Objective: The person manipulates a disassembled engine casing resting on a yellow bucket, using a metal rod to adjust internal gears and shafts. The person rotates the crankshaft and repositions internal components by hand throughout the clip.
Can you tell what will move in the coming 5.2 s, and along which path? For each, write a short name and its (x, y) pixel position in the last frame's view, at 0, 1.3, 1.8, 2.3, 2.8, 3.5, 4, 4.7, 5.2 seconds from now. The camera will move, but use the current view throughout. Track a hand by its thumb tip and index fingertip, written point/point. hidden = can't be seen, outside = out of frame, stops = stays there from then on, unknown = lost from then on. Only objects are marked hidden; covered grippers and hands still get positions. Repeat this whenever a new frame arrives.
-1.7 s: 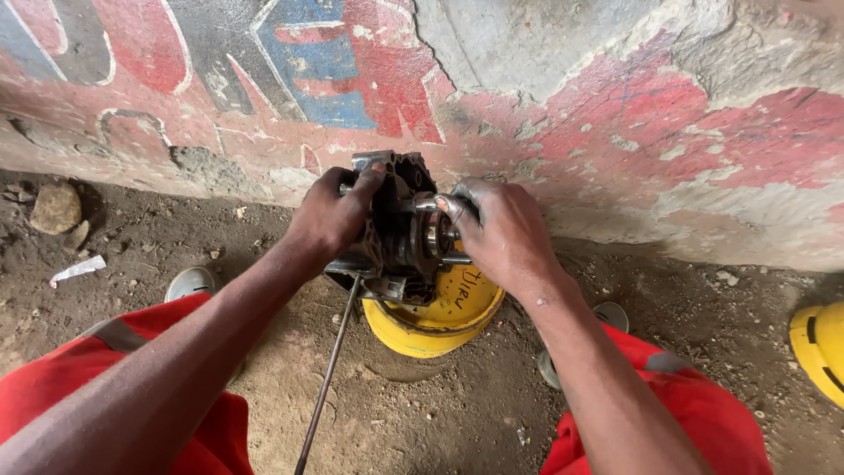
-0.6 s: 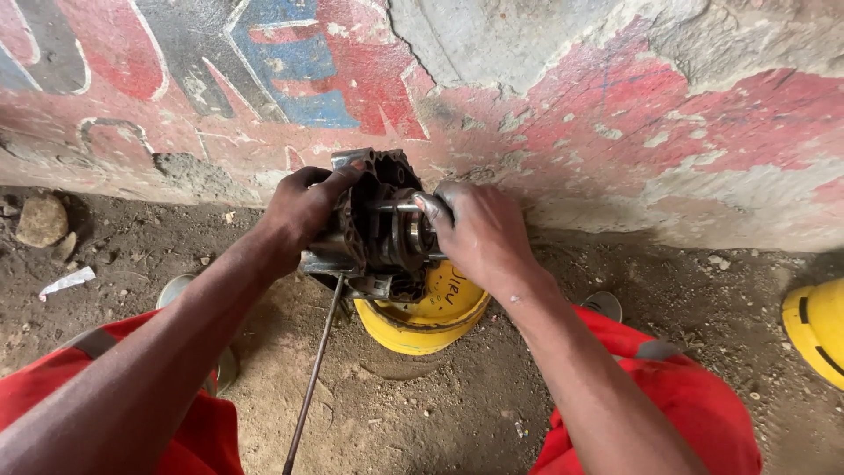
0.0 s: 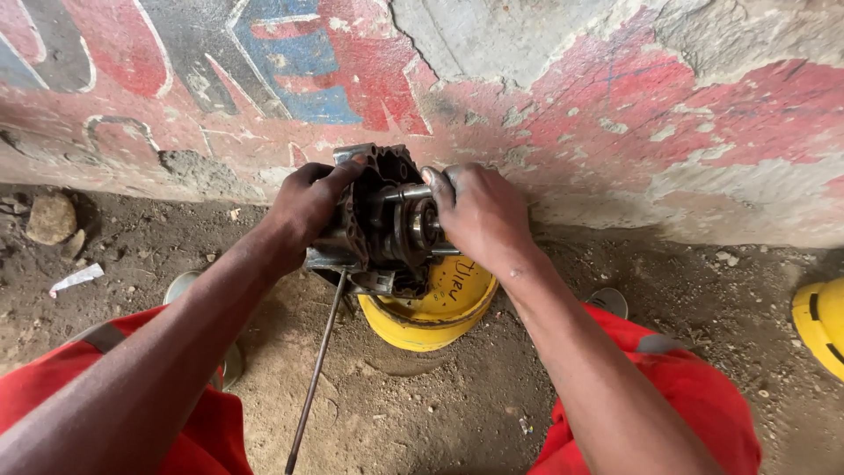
left hand: (372, 154)/(346, 175) (379, 196)/(339, 177) (382, 197)/(347, 179) (397, 194)/(357, 181) (396, 214)/(355, 180) (392, 212)/(356, 181) (389, 178)/(349, 180) (389, 189)/(347, 182) (386, 177)/(351, 181)
right hand: (440, 180)/(448, 202) (429, 295)/(443, 285) (400, 292)/(408, 297) (382, 324)/(389, 345) (382, 313)/(386, 338) (379, 320)/(398, 340) (379, 316)/(389, 333) (375, 300)/(379, 343) (388, 317)/(396, 346)

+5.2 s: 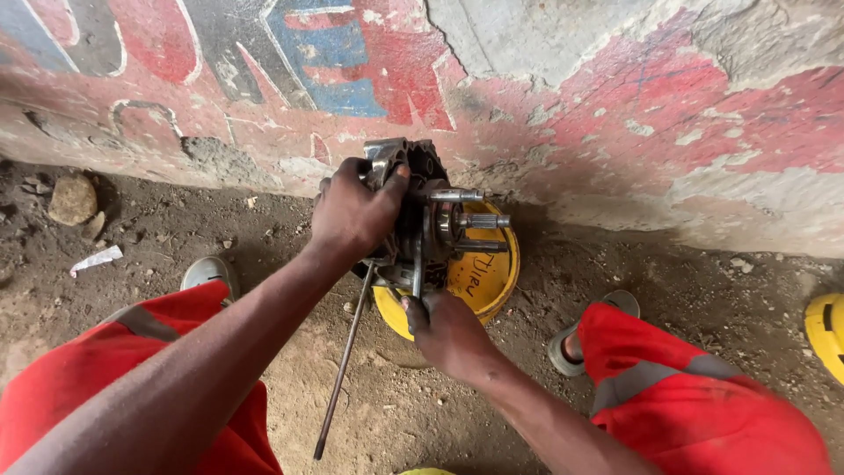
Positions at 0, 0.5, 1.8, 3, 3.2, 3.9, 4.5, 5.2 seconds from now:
left hand: (418, 172)/(379, 174) (410, 180)/(375, 174) (414, 187)/(377, 176) (415, 185)/(375, 175) (417, 184)/(374, 173) (402, 154)/(377, 173) (411, 150)/(383, 173) (412, 146)/(381, 172)
right hand: (410, 311)/(416, 340) (499, 228)/(511, 241) (487, 214)/(487, 246) (475, 223)/(479, 217) (473, 226)/(479, 217) (470, 201)/(462, 196) (469, 194)/(462, 182) (469, 186)/(462, 184)

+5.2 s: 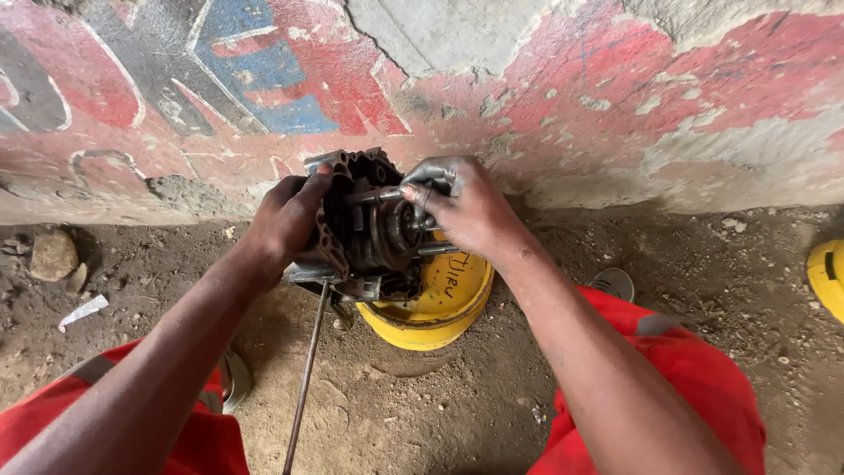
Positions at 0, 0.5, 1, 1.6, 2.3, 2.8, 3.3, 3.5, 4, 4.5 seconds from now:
left hand: (341, 157)/(326, 186) (339, 158)/(327, 190) (340, 160)/(325, 188) (335, 161)/(322, 187) (339, 159)/(325, 187) (340, 159)/(327, 187) (346, 160)/(327, 189) (339, 158)/(324, 185) (334, 159)/(319, 185) (318, 164)/(309, 178)
right hand: (413, 188)/(407, 187) (405, 201)/(400, 200) (400, 189)/(390, 181) (406, 181)/(394, 175) (402, 197)/(392, 194) (393, 199)/(384, 193) (395, 204)/(390, 202) (394, 211)/(389, 204) (389, 216)/(390, 209) (518, 57)/(453, 87)

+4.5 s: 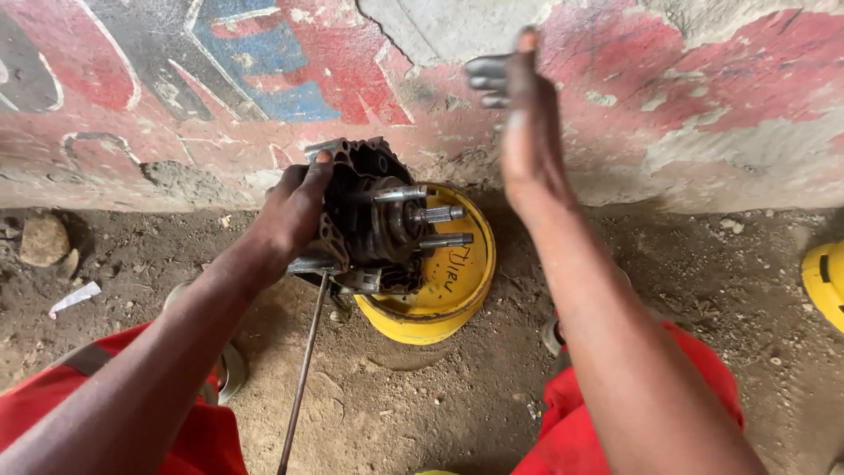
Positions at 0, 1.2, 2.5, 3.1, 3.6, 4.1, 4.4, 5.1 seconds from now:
steel crankshaft with bearing and connecting rod: (405, 220) (405, 220) (388, 228) (390, 224) stops
left hand: (323, 151)/(311, 166) (334, 144)/(329, 172) (332, 141)/(325, 177) (329, 144)/(322, 174) (326, 147)/(321, 176) (322, 147)/(321, 178) (317, 141)/(319, 178) (311, 138)/(311, 173)
right hand: (536, 43)/(463, 75) (343, 105)/(336, 107) (388, 195)/(409, 194) (390, 206)/(405, 200) (377, 200)/(390, 205) (382, 184)/(394, 197) (397, 161)/(397, 181) (399, 252)/(387, 180)

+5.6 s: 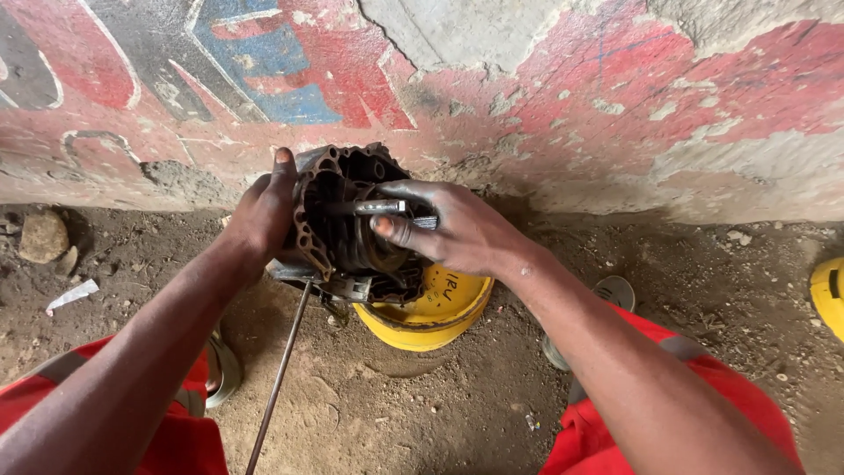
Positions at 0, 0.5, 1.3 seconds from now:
dark metal engine casing with long stud: (340, 226) (338, 225) (360, 205)
steel crankshaft with bearing and connecting rod: (380, 239) (381, 233) (417, 208)
left hand: (287, 146)/(293, 183) (257, 203)/(286, 227) (316, 167)/(329, 192)
right hand: (372, 227)/(382, 187) (386, 196)/(393, 209) (445, 159)/(438, 163)

